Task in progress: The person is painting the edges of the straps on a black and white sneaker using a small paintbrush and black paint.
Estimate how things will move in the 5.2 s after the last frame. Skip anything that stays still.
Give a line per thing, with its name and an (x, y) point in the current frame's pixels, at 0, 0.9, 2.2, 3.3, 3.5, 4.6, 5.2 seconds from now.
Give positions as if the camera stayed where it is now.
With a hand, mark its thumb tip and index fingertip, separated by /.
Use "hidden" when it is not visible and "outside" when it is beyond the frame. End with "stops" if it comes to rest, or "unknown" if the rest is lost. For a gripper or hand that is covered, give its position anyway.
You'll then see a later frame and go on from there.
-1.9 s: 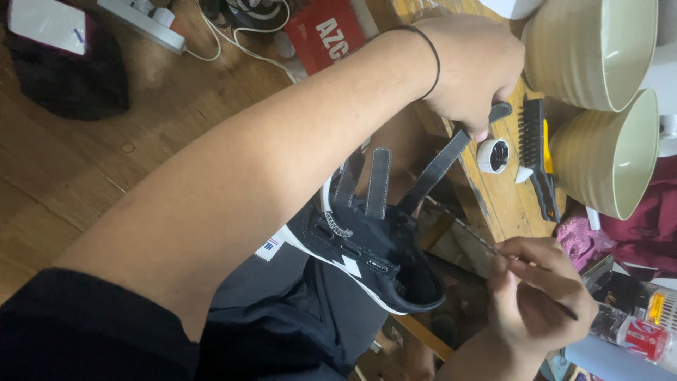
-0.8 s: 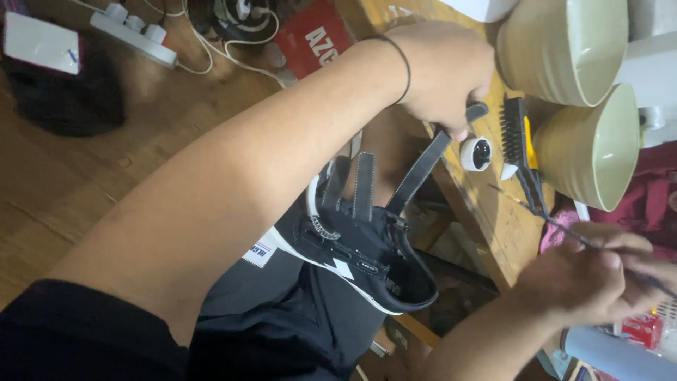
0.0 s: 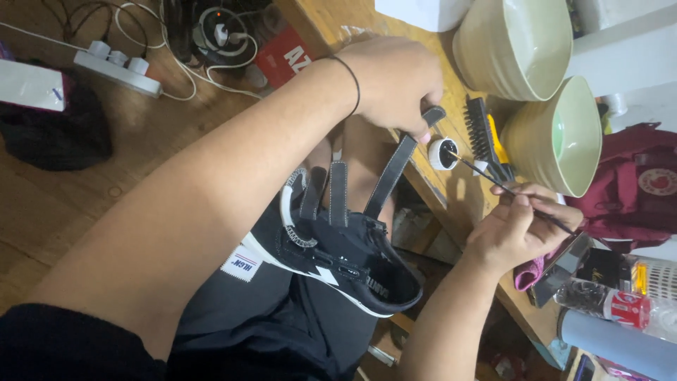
black and white strap sneaker: (336, 246) (333, 249) (333, 254) (338, 260) (341, 263) (345, 305) (337, 313)
thin black paintbrush: (512, 194) (552, 221) (483, 269) (457, 320) (451, 316) (449, 320) (440, 317)
left hand: (428, 141)/(399, 107) (433, 142)/(400, 119) (431, 148)/(401, 108) (431, 147)/(400, 135) (428, 150)/(398, 137) (329, 268)/(346, 246) (295, 248)/(315, 223)
right hand: (524, 194)/(539, 203) (554, 220)/(569, 237) (457, 258)/(482, 267) (397, 337)/(439, 309) (363, 329)/(437, 302) (362, 338)/(423, 311) unknown

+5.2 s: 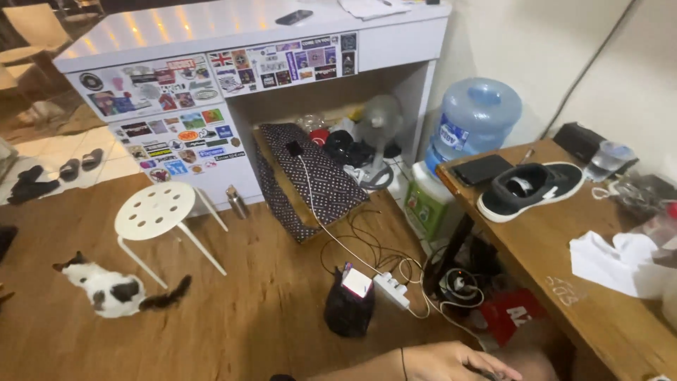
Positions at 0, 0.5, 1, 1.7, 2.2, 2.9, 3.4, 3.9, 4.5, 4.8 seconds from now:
left hand: outside outside outside (623, 370)/outside (596, 366)/(595, 378) outside outside outside stops

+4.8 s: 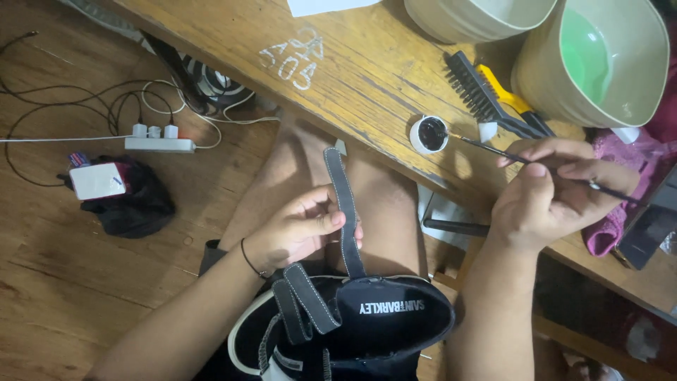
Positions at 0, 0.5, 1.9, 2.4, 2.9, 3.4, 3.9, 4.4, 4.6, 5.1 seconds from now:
black and white strap sneaker: (341, 324) (338, 319) (328, 321) stops
thin black paintbrush: (545, 168) (508, 207) (521, 246) (440, 230) (433, 228) (435, 235) (437, 236) (441, 229) stops
right hand: (544, 154)/(577, 169) (499, 190)/(512, 224) (547, 250)/(544, 239) (441, 235)/(463, 225) (428, 235)/(449, 225) (429, 240)/(449, 230) (432, 247)/(449, 235) (437, 238)/(455, 227) stops

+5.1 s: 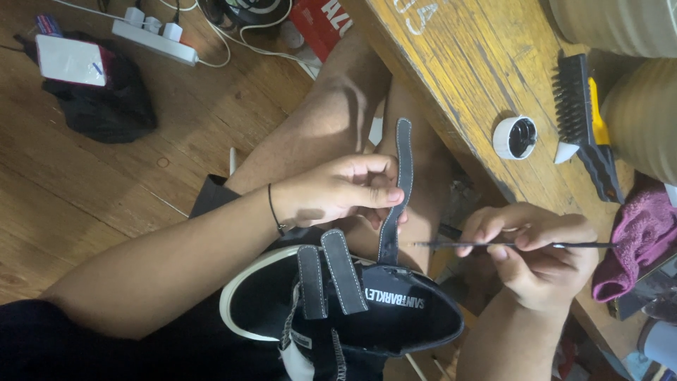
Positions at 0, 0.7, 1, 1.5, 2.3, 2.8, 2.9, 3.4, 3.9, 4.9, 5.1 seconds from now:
black and white strap sneaker: (342, 304) (341, 304) (341, 304) (341, 304) (341, 304) (340, 305) (341, 304) (343, 302) (388, 304) (373, 269) (380, 258)
thin black paintbrush: (504, 244) (499, 243) (497, 246) (496, 243) (499, 239) (500, 249) (501, 247) (522, 253) (538, 290) (596, 232) (591, 236)
left hand: (398, 198)/(394, 199) (397, 199)/(392, 199) (396, 198)/(394, 199) (396, 199)/(392, 199) (396, 200)/(394, 201) (395, 201)/(396, 201) (395, 201)/(397, 201) (397, 201)/(397, 201) (390, 213)/(406, 198) (398, 194)/(388, 197) (403, 192)/(383, 196)
right hand: (496, 250)/(527, 247) (492, 247)/(526, 245) (492, 248)/(525, 246) (491, 246)/(524, 245) (494, 245)/(527, 244) (492, 256)/(523, 251) (494, 255)/(524, 251) (528, 260)/(564, 258) (568, 302)/(584, 308) (609, 236)/(635, 260) (602, 238)/(624, 260)

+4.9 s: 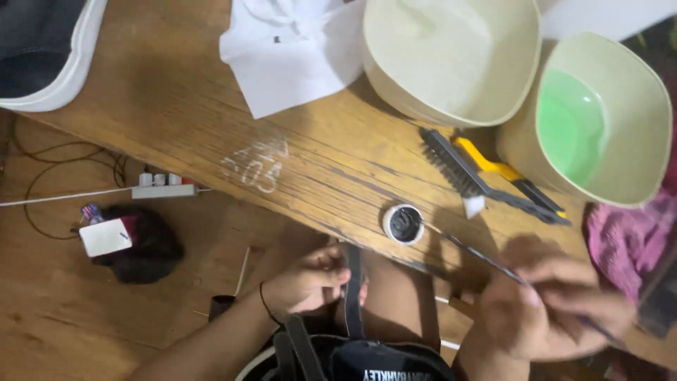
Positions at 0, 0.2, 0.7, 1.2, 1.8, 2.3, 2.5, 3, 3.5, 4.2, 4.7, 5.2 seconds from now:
black and white strap sneaker: (344, 362) (346, 350) (340, 348) (338, 367) outside outside outside outside outside outside outside outside
thin black paintbrush: (518, 280) (514, 287) (491, 272) (505, 273) (497, 276) (476, 297) (485, 288) (569, 262) (463, 309) (453, 302) (458, 303) (449, 303)
left hand: (351, 277)/(344, 283) (353, 276)/(339, 284) (350, 279)/(352, 280) (351, 281)/(354, 277) (348, 284)/(353, 280) (349, 284)/(354, 281) (349, 283)/(354, 279) (352, 280)/(355, 280) (348, 281)/(351, 280) (348, 289)/(349, 288) (349, 296)/(341, 293) (349, 298)/(337, 295)
right hand: (528, 284)/(568, 302) (521, 289)/(555, 305) (493, 277)/(524, 293) (506, 267)/(541, 285) (511, 284)/(546, 298) (459, 283)/(475, 309) (473, 282)/(492, 300) (639, 316)/(600, 252) (477, 312)/(473, 302) (465, 304)/(462, 293) (472, 307)/(475, 287) (463, 308)/(463, 290)

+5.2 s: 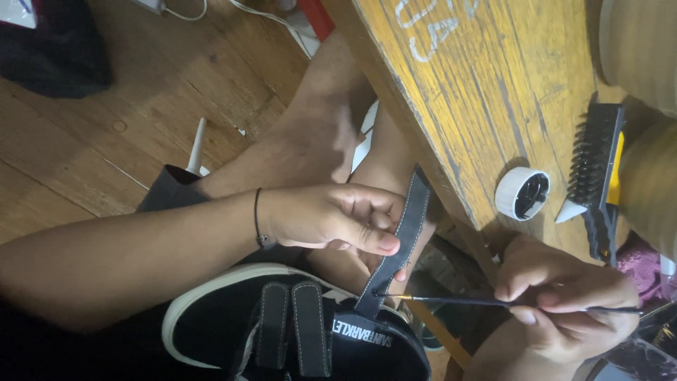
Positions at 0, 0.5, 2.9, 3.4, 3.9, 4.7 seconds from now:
black and white strap sneaker: (298, 331) (298, 331) (291, 352) (292, 353) (301, 340) (301, 338)
thin black paintbrush: (508, 304) (510, 304) hidden hidden hidden outside
left hand: (392, 251)/(376, 241) (393, 248)/(404, 250) (398, 261)/(393, 256) (399, 262)/(394, 257) (398, 241)/(397, 233) (368, 224)/(377, 223)

